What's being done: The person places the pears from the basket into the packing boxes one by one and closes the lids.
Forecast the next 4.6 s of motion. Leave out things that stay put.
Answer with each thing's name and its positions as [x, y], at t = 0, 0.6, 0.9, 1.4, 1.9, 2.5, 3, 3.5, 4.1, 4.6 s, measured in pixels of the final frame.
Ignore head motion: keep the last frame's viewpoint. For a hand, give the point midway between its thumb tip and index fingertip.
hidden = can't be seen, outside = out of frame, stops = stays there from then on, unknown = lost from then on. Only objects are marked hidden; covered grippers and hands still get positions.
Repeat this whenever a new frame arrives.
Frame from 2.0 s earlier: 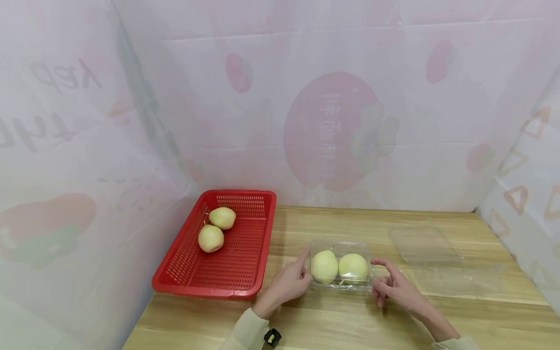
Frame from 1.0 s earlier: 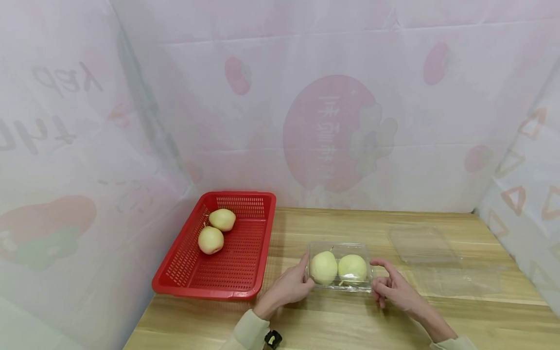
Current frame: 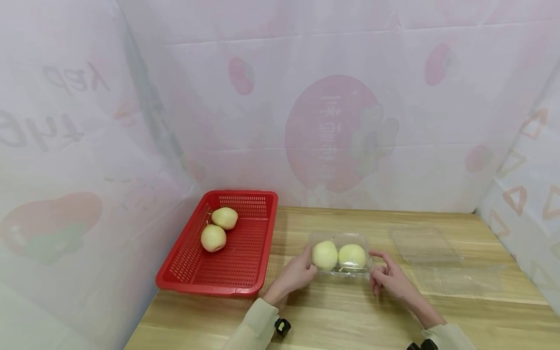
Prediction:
closed clear plastic box with two pears: [339, 256] [339, 243] [337, 237] [336, 229] [335, 224] [334, 218] stops
left hand: [304, 252] [304, 241] [303, 235] [304, 229] [304, 223] [302, 218] [301, 217] [304, 223] [328, 229] [344, 237]
right hand: [361, 261] [358, 249] [357, 244] [355, 236] [353, 230] [352, 224] [351, 223] [353, 227] [365, 226] [391, 224]

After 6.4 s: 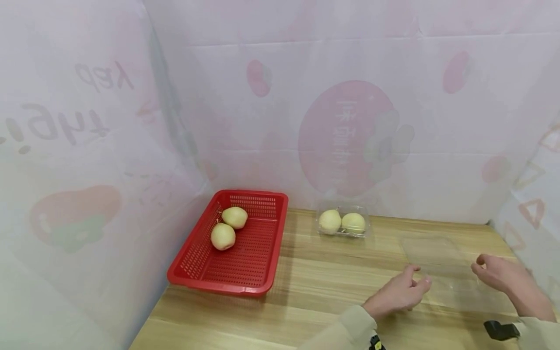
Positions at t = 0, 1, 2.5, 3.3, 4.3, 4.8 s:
open clear plastic clamshell box: [450, 275] [447, 278] [416, 278] [407, 281] [392, 291] [377, 289]
left hand: [417, 272] [421, 276] [379, 278] [372, 283] [357, 287] [345, 286]
right hand: [466, 263] [455, 273] [429, 280] [419, 279] [404, 282] [389, 277]

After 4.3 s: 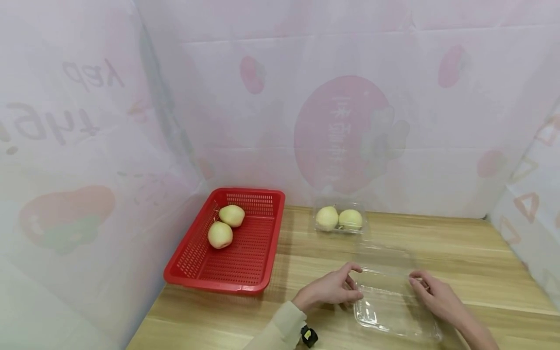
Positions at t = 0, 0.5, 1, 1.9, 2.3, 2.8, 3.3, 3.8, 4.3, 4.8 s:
open clear plastic clamshell box: [388, 287] [374, 285] [363, 285] [349, 283] [345, 282] stops
left hand: [354, 283] [342, 283] [332, 281] [319, 279] [317, 277] [315, 268] [317, 257] [305, 237] [290, 223] [268, 209]
right hand: [400, 277] [386, 273] [376, 269] [361, 267] [358, 266] stops

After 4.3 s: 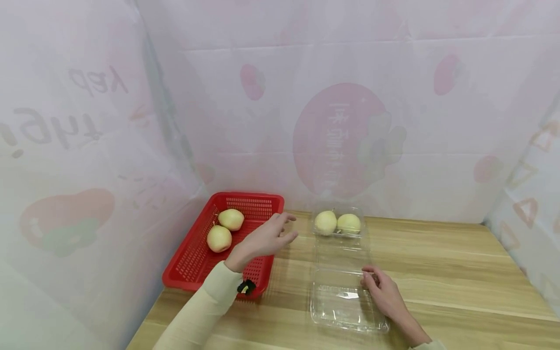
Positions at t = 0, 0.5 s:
left hand: [289, 227] [267, 213]

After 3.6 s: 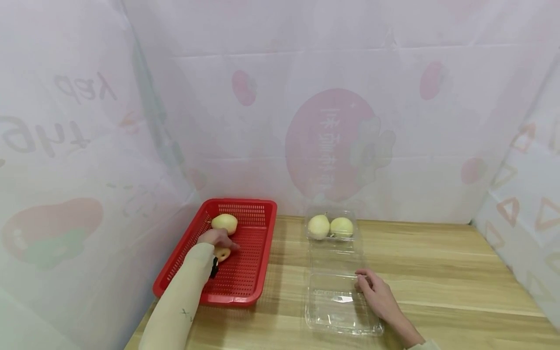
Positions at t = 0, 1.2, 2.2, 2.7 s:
pale yellow pear: [219, 250] [223, 240] [234, 231] [247, 232]
left hand: [226, 242] [229, 235] [239, 218] [252, 219]

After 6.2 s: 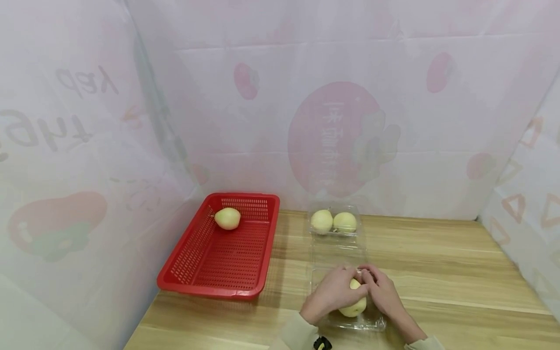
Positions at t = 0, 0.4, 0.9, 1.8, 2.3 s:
left hand: [357, 285] [362, 288] [356, 290] [338, 280] [323, 263]

